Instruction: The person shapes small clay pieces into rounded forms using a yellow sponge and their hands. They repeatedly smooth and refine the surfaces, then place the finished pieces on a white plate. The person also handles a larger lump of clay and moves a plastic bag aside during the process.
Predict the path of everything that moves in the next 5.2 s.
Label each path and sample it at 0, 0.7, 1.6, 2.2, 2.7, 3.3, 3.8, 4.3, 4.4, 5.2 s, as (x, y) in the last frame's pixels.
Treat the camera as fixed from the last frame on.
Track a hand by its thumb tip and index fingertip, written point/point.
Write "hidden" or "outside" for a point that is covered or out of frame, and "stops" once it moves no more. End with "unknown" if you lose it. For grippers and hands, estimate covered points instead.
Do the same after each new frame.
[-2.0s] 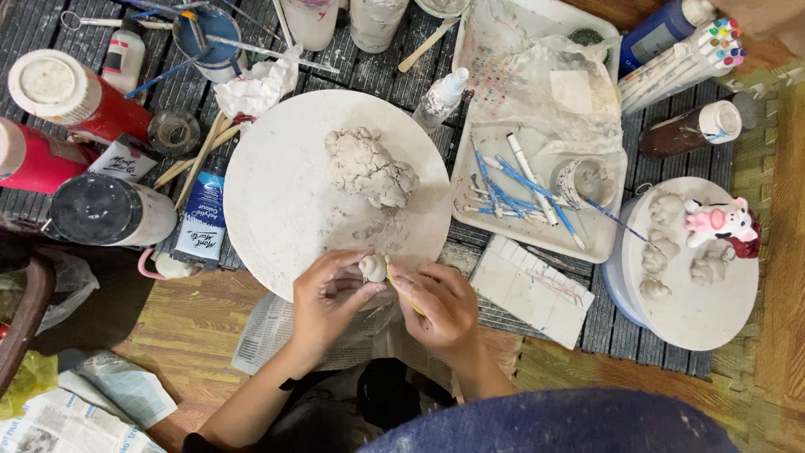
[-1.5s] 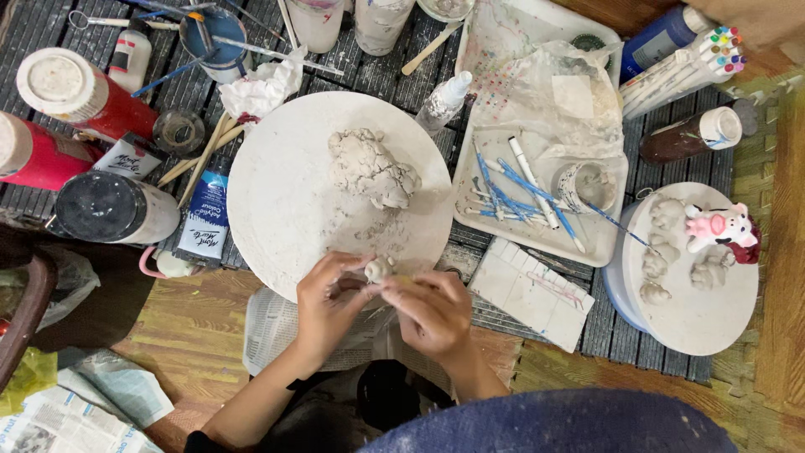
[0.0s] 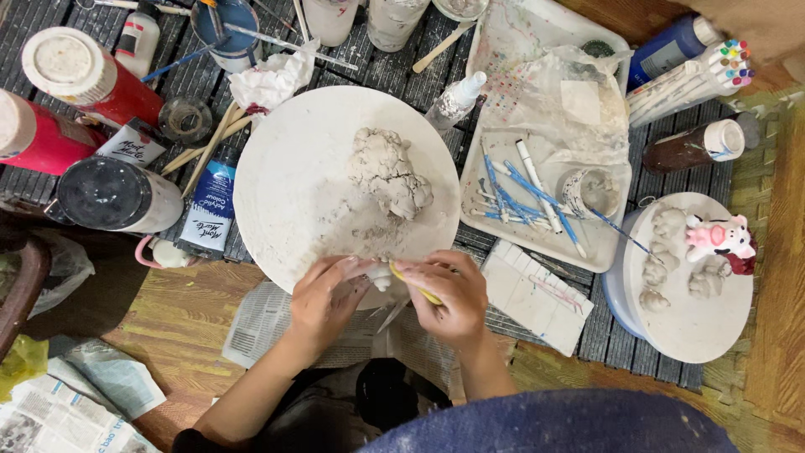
small clay figure with key ring: (381, 276) (383, 279) (377, 274) (373, 269) (375, 272) (370, 269) (375, 274) (365, 270) (365, 270) (313, 257)
round yellow sponge: (416, 284) (417, 294) (414, 291) (424, 286) (396, 290) (403, 306) (410, 307) (412, 304) (436, 289) (418, 276)
left hand: (368, 283)/(353, 257) (376, 290)/(365, 265) (380, 301)/(373, 265) (373, 290)/(361, 248) (378, 286)/(374, 255) (373, 285)/(362, 250) (378, 290)/(370, 256) (373, 286)/(357, 251) (371, 287)/(358, 250) (295, 249)/(335, 243)
right hand: (404, 276)/(412, 274) (405, 288)/(417, 282) (399, 287)/(411, 270) (406, 278)/(432, 263) (389, 291)/(395, 288) (386, 298)/(394, 288) (390, 292)/(397, 285) (392, 293)/(395, 285) (411, 276)/(423, 268) (410, 267)/(424, 249)

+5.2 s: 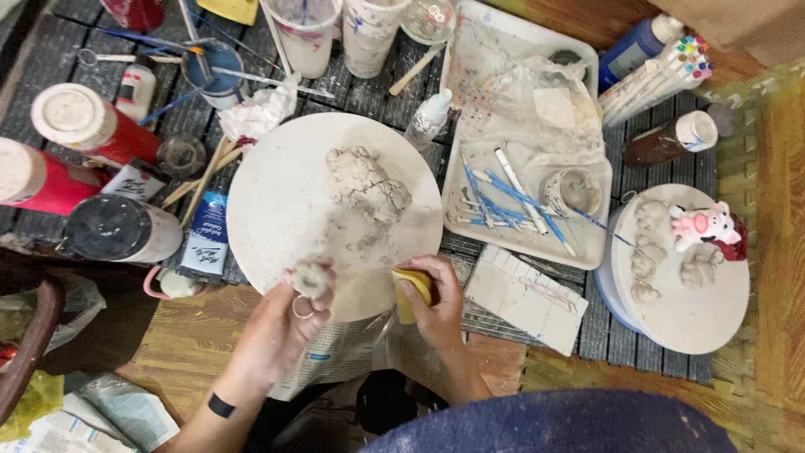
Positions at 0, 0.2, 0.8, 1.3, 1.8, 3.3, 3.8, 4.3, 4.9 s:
small clay figure with key ring: (309, 279) (269, 231) (285, 194) stops
small ridged clay figure: (644, 292) (644, 292) (644, 292) (675, 305) (639, 316) (366, 274) (365, 276) (371, 275) (375, 277)
round yellow sponge: (411, 291) (419, 287) (451, 310) (657, 390) (627, 374) (411, 292) (398, 287) (386, 293) (422, 304)
left hand: (289, 272)/(328, 263) (260, 225)/(280, 212) (329, 225)/(315, 158) (643, 305)/(661, 297) (634, 332)/(648, 307) (357, 281)/(376, 263) (359, 283)/(378, 266) (365, 280)/(382, 263) (373, 285)/(384, 264)
right hand: (403, 283)/(415, 265) (409, 276)/(419, 259) (455, 283)/(456, 270) (669, 392)/(696, 387) (636, 366)/(654, 356) (393, 278)/(392, 284) (389, 274)/(392, 276) (385, 294)/(391, 299) (408, 290)/(414, 292)

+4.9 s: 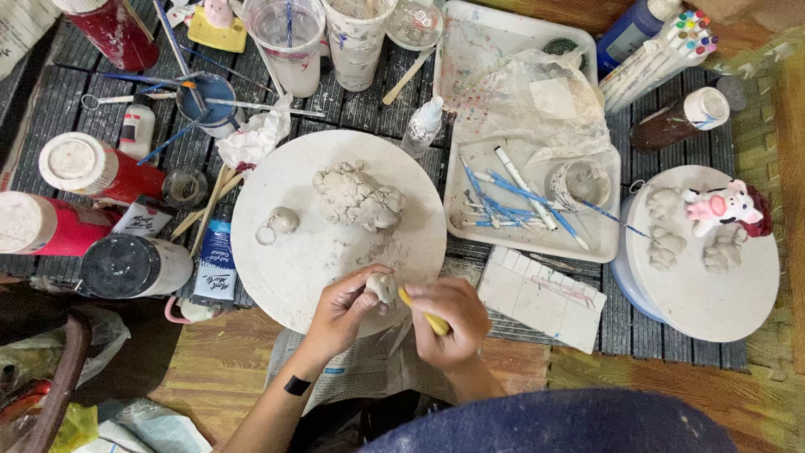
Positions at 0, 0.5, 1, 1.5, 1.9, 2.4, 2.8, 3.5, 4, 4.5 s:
small ridged clay figure: (381, 287) (380, 288) (377, 284) (378, 288) (383, 296) (375, 293) (368, 283) (362, 281) (365, 282) (371, 284)
round yellow sponge: (426, 312) (416, 303) (413, 303) (416, 301) (408, 295) (405, 295) (408, 301) (414, 313) (415, 301) (412, 304)
left hand: (379, 296)/(390, 273) (388, 306)/(388, 274) (387, 303)/(385, 271) (386, 303)/(382, 274) (389, 309)/(382, 282) (381, 306)/(373, 280) (368, 298)/(369, 268) (354, 291)/(363, 265) (372, 299)/(357, 284) (380, 300)/(355, 282)
right hand: (412, 299)/(416, 300) (406, 293)/(411, 294) (401, 311)/(403, 310) (403, 303)/(403, 307) (402, 302)/(402, 305) (402, 302)/(401, 305) (392, 292)/(397, 296) (394, 300)/(401, 304) (395, 292)/(402, 289) (398, 289)/(404, 292)

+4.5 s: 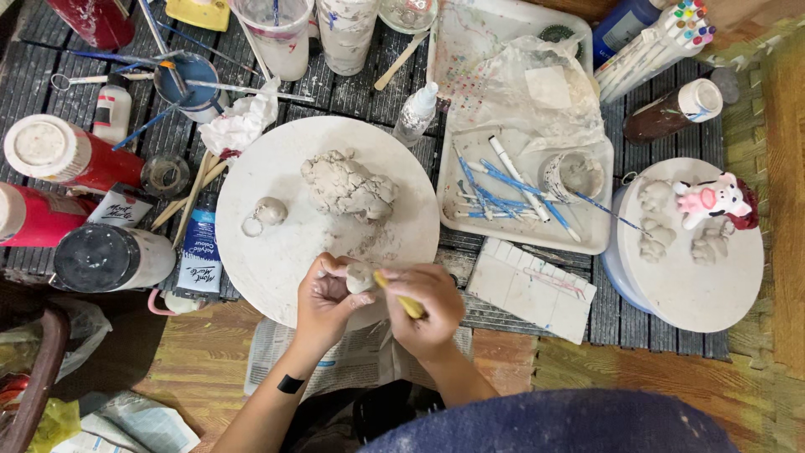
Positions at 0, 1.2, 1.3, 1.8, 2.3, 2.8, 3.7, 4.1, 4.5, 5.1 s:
small ridged clay figure: (360, 277) (366, 275) (364, 275) (368, 279) (377, 280) (379, 283) (382, 292) (382, 288) (377, 286) (376, 283)
round yellow sponge: (402, 297) (413, 292) (413, 292) (407, 291) (399, 298) (427, 292) (409, 296) (415, 301) (404, 307) (400, 300)
left hand: (369, 293)/(343, 275) (373, 292)/(359, 256) (369, 292)/(357, 255) (371, 299)/(366, 260) (376, 301)/(369, 264) (374, 307)/(375, 266) (381, 310)/(381, 272) (377, 308)/(380, 270) (372, 306)/(371, 268) (375, 306)/(370, 269)
right hand: (388, 282)/(395, 286) (395, 286)/(404, 280) (394, 284)/(403, 278) (377, 293)/(377, 298) (384, 302)/(385, 306) (409, 279)/(409, 287) (392, 300)/(394, 305) (395, 312)/(399, 316) (393, 310)/(396, 315) (378, 314)/(380, 313)

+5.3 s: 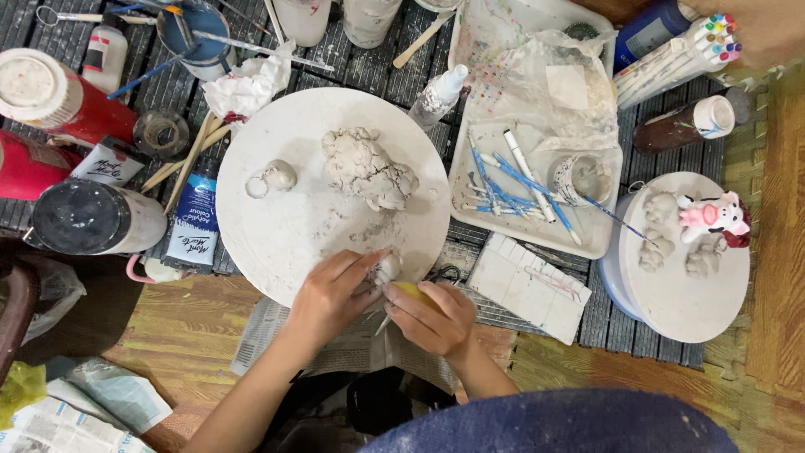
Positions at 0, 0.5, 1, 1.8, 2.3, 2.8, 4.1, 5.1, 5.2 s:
small ridged clay figure: (385, 268) (386, 269) (387, 266) (379, 261) (387, 264) (380, 262) (318, 238) (294, 244) (295, 244)
round yellow sponge: (413, 293) (437, 280) (437, 281) (418, 277) (442, 284) (422, 297) (396, 252) stops
small clear spray bottle: (438, 98) (438, 98) (438, 98) (438, 98) (438, 98) (438, 98) (387, 280) (336, 260) (334, 250)
left hand: (377, 291)/(382, 251) (380, 289)/(386, 254) (388, 287)/(389, 250) (381, 279)/(378, 251) (385, 282)/(382, 255) (376, 278)/(369, 251) (287, 252)/(306, 220) (291, 263)/(287, 230) (285, 252)/(281, 234)
right hand: (396, 311)/(393, 307) (421, 279)/(433, 266) (416, 277)/(428, 269) (392, 286)/(396, 285) (422, 276)/(436, 271) (403, 279)/(408, 281) (380, 283)/(365, 240) (351, 267)/(300, 239) (353, 265)/(298, 227)

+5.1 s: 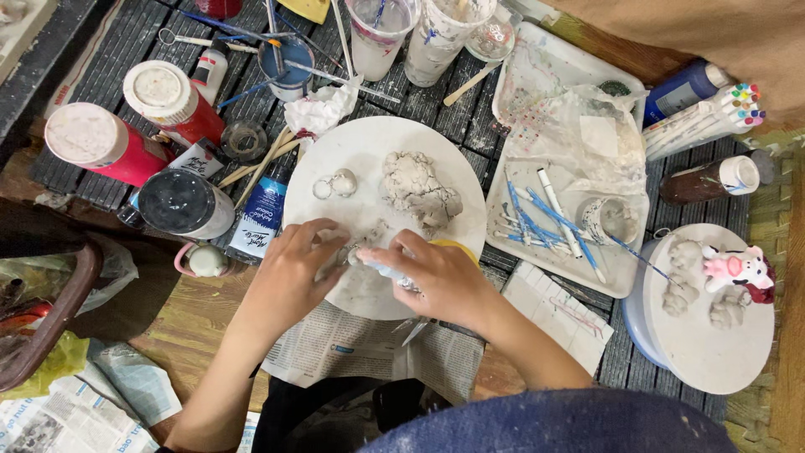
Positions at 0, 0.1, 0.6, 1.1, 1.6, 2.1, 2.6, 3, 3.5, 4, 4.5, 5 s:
small ridged clay figure: (348, 254) (349, 254) (355, 253) (360, 252) (365, 253) (367, 263) (367, 253) (377, 249) (385, 258) (398, 264) (405, 264) (405, 267)
round yellow sponge: (455, 254) (455, 254) (455, 254) (455, 254) (455, 254) (455, 254) (455, 254) (455, 254) (473, 283) (470, 269) (483, 274) (482, 273)
small clear spray bottle: (392, 272) (391, 263) (369, 244) (529, 130) (544, 141) (426, 287) (497, 106) (486, 114) stops
left hand: (343, 271)/(345, 241) (338, 261)/(338, 244) (337, 240)/(340, 219) (356, 274)/(372, 244) (365, 270)/(373, 239) (375, 284)/(371, 246) (377, 269)/(374, 240) (380, 268)/(383, 235) (387, 273)/(388, 247) (405, 283)/(404, 251) stops
right hand: (397, 282)/(361, 249) (399, 280)/(358, 239) (389, 267)/(335, 226) (510, 134)/(567, 79) (509, 136)/(587, 103) (404, 285)/(395, 264) (473, 111)/(519, 66) (488, 138)/(537, 102) (440, 299)/(455, 269) (425, 278)/(438, 265) (441, 277)/(445, 272) (439, 278)/(446, 273)

